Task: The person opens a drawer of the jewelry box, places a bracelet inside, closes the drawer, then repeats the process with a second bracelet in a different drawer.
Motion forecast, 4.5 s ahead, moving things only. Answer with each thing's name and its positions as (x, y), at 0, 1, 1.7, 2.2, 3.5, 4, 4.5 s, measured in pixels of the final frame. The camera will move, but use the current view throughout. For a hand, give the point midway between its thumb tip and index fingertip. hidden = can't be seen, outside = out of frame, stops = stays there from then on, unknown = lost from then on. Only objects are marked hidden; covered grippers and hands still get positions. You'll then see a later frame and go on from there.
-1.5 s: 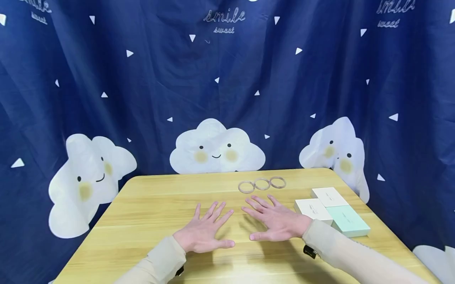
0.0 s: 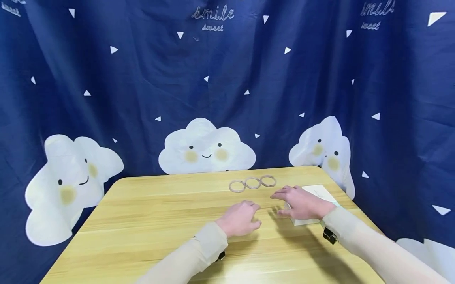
white jewelry box: (304, 219) (304, 219) (307, 208) (308, 209) (287, 209) (276, 208) (266, 208)
left hand: (259, 216) (288, 205) (297, 209) (296, 210) (277, 208) (267, 207) (258, 208)
right hand: (273, 206) (294, 203) (302, 209) (303, 210) (284, 207) (273, 206) (264, 207)

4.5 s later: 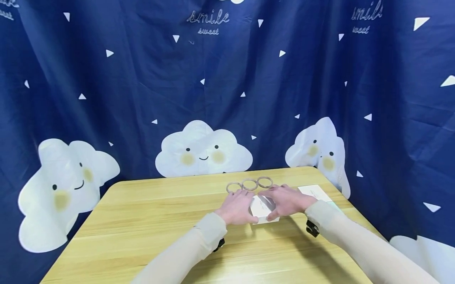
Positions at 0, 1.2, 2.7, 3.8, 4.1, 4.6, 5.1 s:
white jewelry box: (263, 208) (238, 212) (215, 215) (211, 216) stops
left hand: (255, 208) (231, 213) (209, 216) (205, 217) (204, 218) (204, 217) (209, 203)
right hand: (261, 208) (236, 210) (214, 216) (210, 216) (212, 216) stops

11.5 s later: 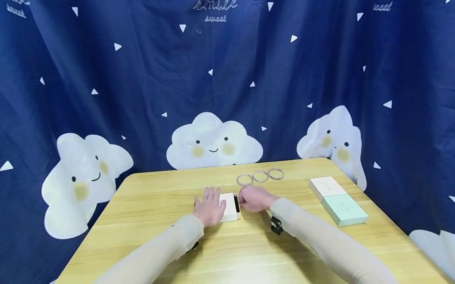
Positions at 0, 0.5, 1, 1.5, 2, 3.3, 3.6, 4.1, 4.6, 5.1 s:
right hand: (242, 207) (244, 207) (249, 205) (252, 204) (256, 204) (260, 203) (259, 204) (254, 193) (247, 183) (245, 181)

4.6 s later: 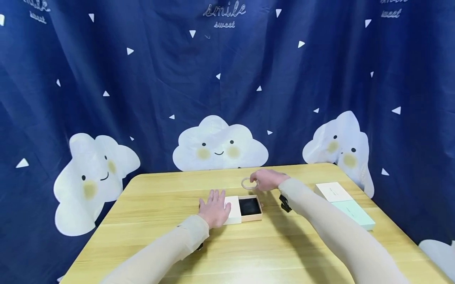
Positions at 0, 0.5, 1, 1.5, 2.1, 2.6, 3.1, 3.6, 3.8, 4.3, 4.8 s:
right hand: (253, 186) (250, 184) (246, 186) (246, 185) (244, 186) (243, 186) (243, 183) (244, 182) (245, 182) (246, 183) (247, 188)

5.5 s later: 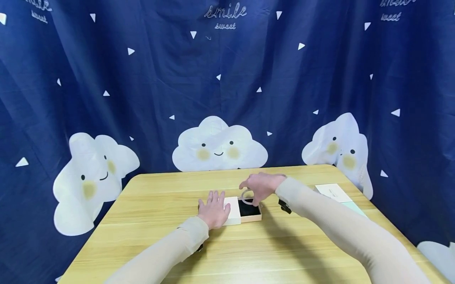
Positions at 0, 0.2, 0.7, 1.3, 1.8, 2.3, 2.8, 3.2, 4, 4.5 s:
pale pink bangle bracelet: (250, 196) (250, 199) (248, 204) stops
right hand: (246, 198) (246, 200) (244, 205) (242, 207) (241, 206) (242, 207) (245, 205) (250, 206) stops

